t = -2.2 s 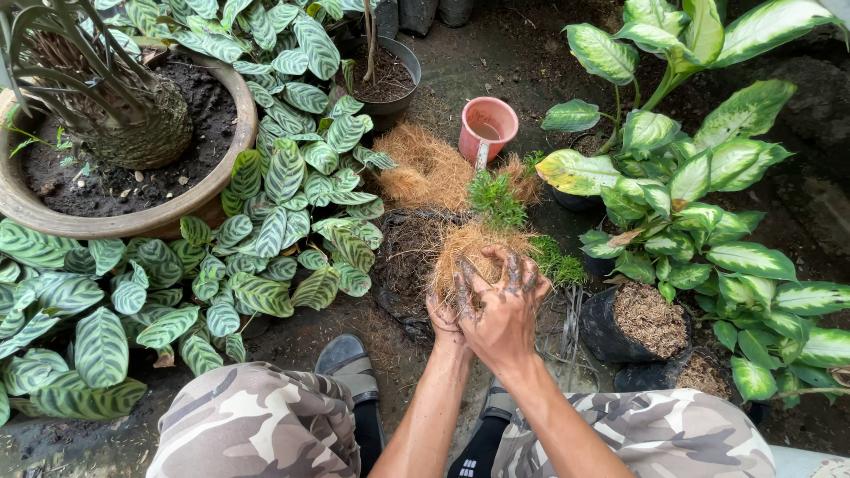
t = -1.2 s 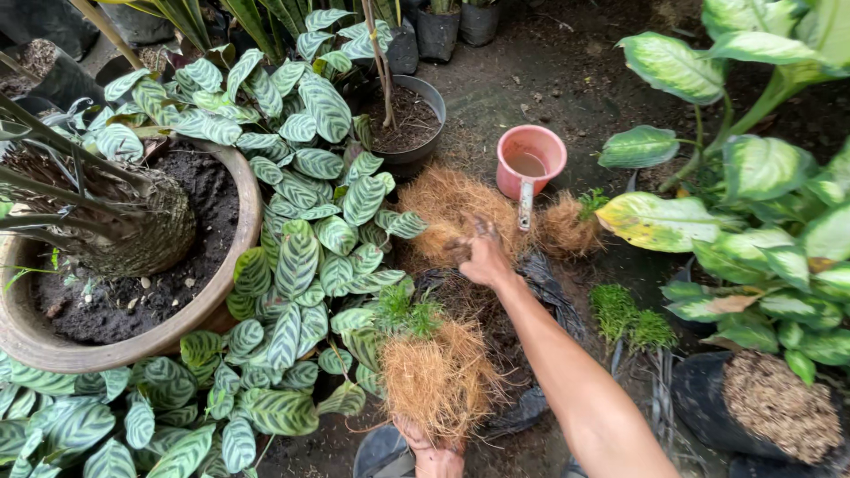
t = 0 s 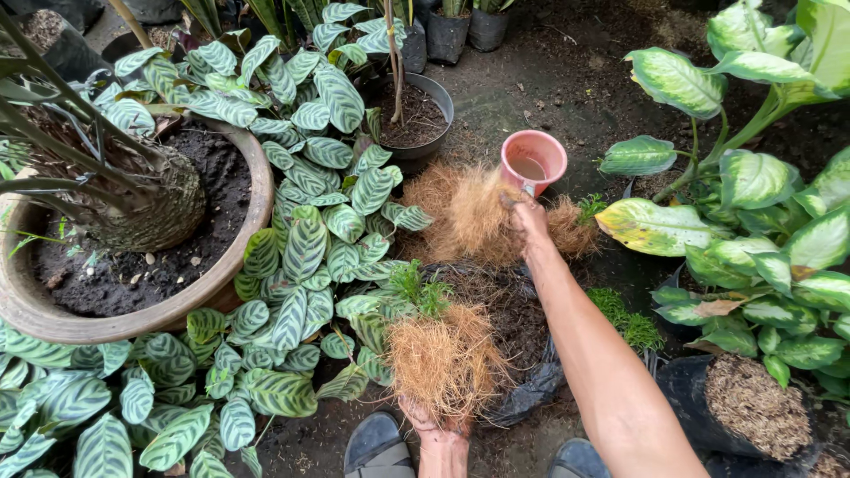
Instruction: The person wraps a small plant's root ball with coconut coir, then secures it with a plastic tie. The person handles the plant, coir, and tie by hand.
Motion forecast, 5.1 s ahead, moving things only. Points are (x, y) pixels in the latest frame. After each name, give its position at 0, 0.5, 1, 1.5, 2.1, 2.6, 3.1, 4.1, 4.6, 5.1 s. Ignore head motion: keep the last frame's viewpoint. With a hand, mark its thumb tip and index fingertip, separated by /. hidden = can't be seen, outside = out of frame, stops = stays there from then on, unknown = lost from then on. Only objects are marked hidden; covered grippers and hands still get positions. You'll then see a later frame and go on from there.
small green plant with coir-wrapped root ball: (440, 351) (436, 353) (440, 348) (458, 332) (488, 339) (483, 337) (473, 321) (469, 340) (465, 330) (486, 349)
clump of brown coconut coir: (478, 212) (472, 227) (477, 201) (519, 215) (490, 400) (460, 419) (489, 421) (484, 408) (482, 370) (494, 395)
left hand: (406, 364)/(419, 337) (406, 363)/(417, 336) (406, 360)/(420, 333) (420, 352)/(432, 325) (454, 356)/(473, 331) (422, 378)/(470, 335) (446, 356)/(470, 330) (444, 359)/(471, 332) (455, 354)/(478, 334) (474, 362)/(483, 337)
right hand: (506, 202)/(506, 190) (511, 207)/(507, 201) (518, 180)/(510, 172) (564, 198)/(555, 187) (508, 405)/(487, 393) (497, 422)/(458, 377) (499, 439)/(500, 398) (510, 419)/(518, 396) (487, 437)/(579, 377) (486, 409)/(514, 354)

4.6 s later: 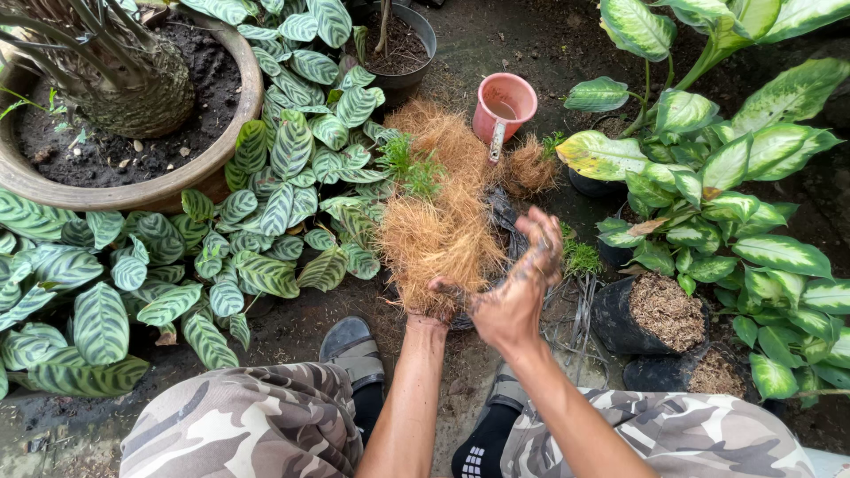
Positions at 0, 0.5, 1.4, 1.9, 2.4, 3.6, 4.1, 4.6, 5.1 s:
small green plant with coir-wrapped root ball: (430, 231) (448, 236) (438, 241) (440, 232) (444, 233) (530, 227) (532, 235) (551, 240) (551, 235)
left hand: (421, 250)/(442, 237) (437, 256)/(446, 240) (413, 258)/(443, 242) (421, 249)/(449, 235) (429, 254)/(445, 239) (503, 252)/(499, 226) (452, 243)/(437, 199) (509, 242)/(512, 217) (511, 261)/(511, 223)
right hand: (444, 278)/(519, 221) (444, 269)/(471, 228) (491, 272)/(480, 252) (481, 269)/(479, 246) (472, 272)/(487, 238) (520, 250)/(507, 239) (536, 243)/(523, 230) (548, 256)/(530, 227) (553, 257)/(534, 236)

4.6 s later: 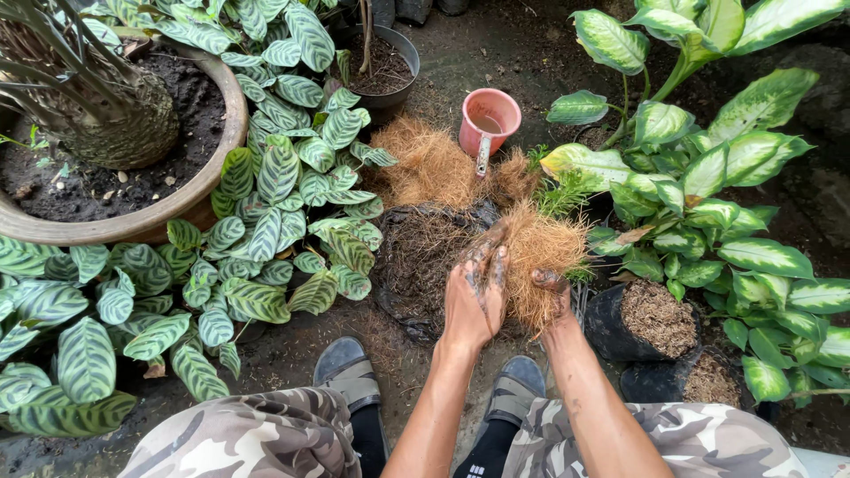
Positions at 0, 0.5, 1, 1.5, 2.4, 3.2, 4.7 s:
small green plant with coir-wrapped root ball: (539, 252) (539, 247) (510, 247) (493, 251) (477, 249) (437, 252) hidden
bundle of gray plastic strips: (582, 316) (582, 316) (582, 316) (582, 316) (582, 316) (582, 316) (613, 334)
left hand: (498, 258)/(500, 232) (501, 276)/(499, 238) (435, 256)/(441, 252) (396, 269)/(435, 232) (392, 258)/(414, 225) (402, 241)/(425, 223) unknown
right hand: (537, 267)/(519, 239) (543, 267)/(523, 246) (495, 268)/(498, 248) (468, 267)/(492, 245) (445, 269)/(457, 250) (439, 316)/(465, 231) (620, 300)/(619, 279)

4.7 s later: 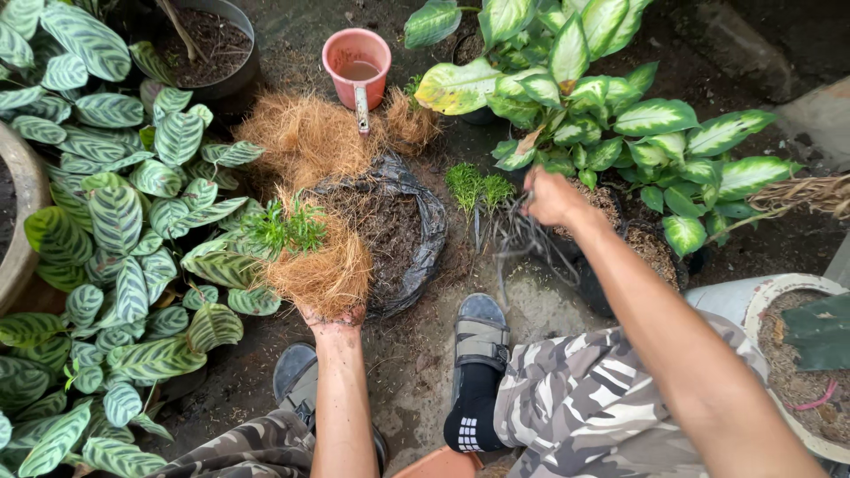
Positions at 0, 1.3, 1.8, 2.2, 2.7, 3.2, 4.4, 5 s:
small green plant with coir-wrapped root ball: hidden hidden (319, 283) (334, 282) (344, 283) (340, 286) (339, 294) (341, 294)
gray plastic tie strip: (523, 228) outside (618, 73) (573, 111) (478, 149) (521, 124) (449, 84) (433, 115)
bundle of gray plastic strips: (534, 246) (464, 177) (409, 217) stops
right hand: (534, 209)/(529, 188) outside outside (579, 71)/(572, 56) (506, 142)/(508, 132) (595, 117)/(599, 115) (546, 169)/(510, 85) (505, 206)/(472, 161)

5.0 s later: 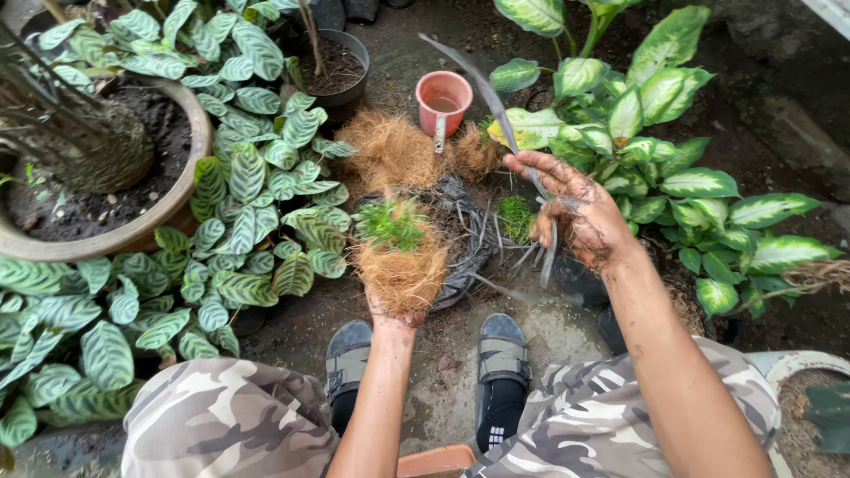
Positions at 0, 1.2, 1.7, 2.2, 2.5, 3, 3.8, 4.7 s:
small green plant with coir-wrapped root ball: (401, 263) (494, 296) (500, 294) (496, 295) (494, 294) (492, 284) (391, 242) (362, 218)
gray plastic tie strip: (509, 133) (446, 247) (444, 268) (438, 272) (437, 272) (439, 265) (464, 234) (437, 266)
left hand: (375, 239)/(397, 219) (456, 271)/(475, 263) (457, 270)/(476, 264) (451, 262)/(475, 259) (456, 263)/(476, 255) (440, 271)/(470, 261) (356, 218)/(387, 199) (324, 231)/(343, 203)
right hand: (550, 210)/(530, 172) (485, 234)/(477, 227) (510, 233)/(506, 232) (484, 246)/(482, 251) (482, 251)/(475, 255) (488, 226)/(490, 241) (513, 241)/(490, 230) (481, 302)/(484, 296)

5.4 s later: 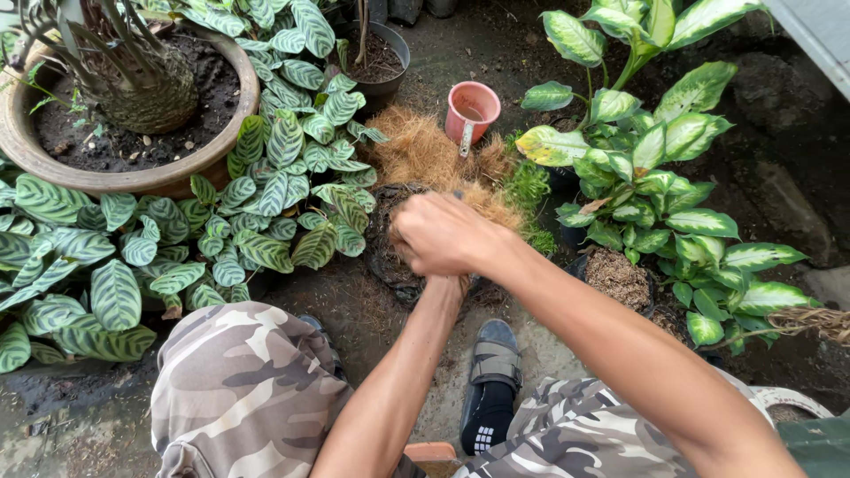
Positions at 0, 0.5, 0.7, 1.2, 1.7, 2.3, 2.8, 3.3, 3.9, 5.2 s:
small green plant with coir-wrapped root ball: (494, 212) (494, 251) (491, 249) (487, 257) (474, 262) (449, 280) (442, 286) (426, 268) (414, 248) (489, 254)
gray plastic tie strip: (464, 247) (459, 240) (452, 233) (449, 237) (458, 218) (515, 239) (459, 236) (463, 242) (453, 275) hidden
left hand: (425, 224)/(439, 212) (441, 234)/(448, 231) (441, 236)/(457, 231) (439, 235)/(449, 228) (424, 247)/(444, 238) (417, 252)/(450, 243) (422, 252)/(452, 247) (405, 240)/(429, 234) (390, 235)/(411, 221) (432, 259)/(443, 253)
right hand: (414, 246)/(415, 246) (443, 189)/(443, 194) (455, 186)/(456, 189) (469, 200)/(470, 199) (507, 164)/(498, 170) (550, 183)/(533, 169) (473, 225)/(463, 226) (484, 237)/(475, 232) (465, 281)/(463, 289) (405, 257)/(415, 262)

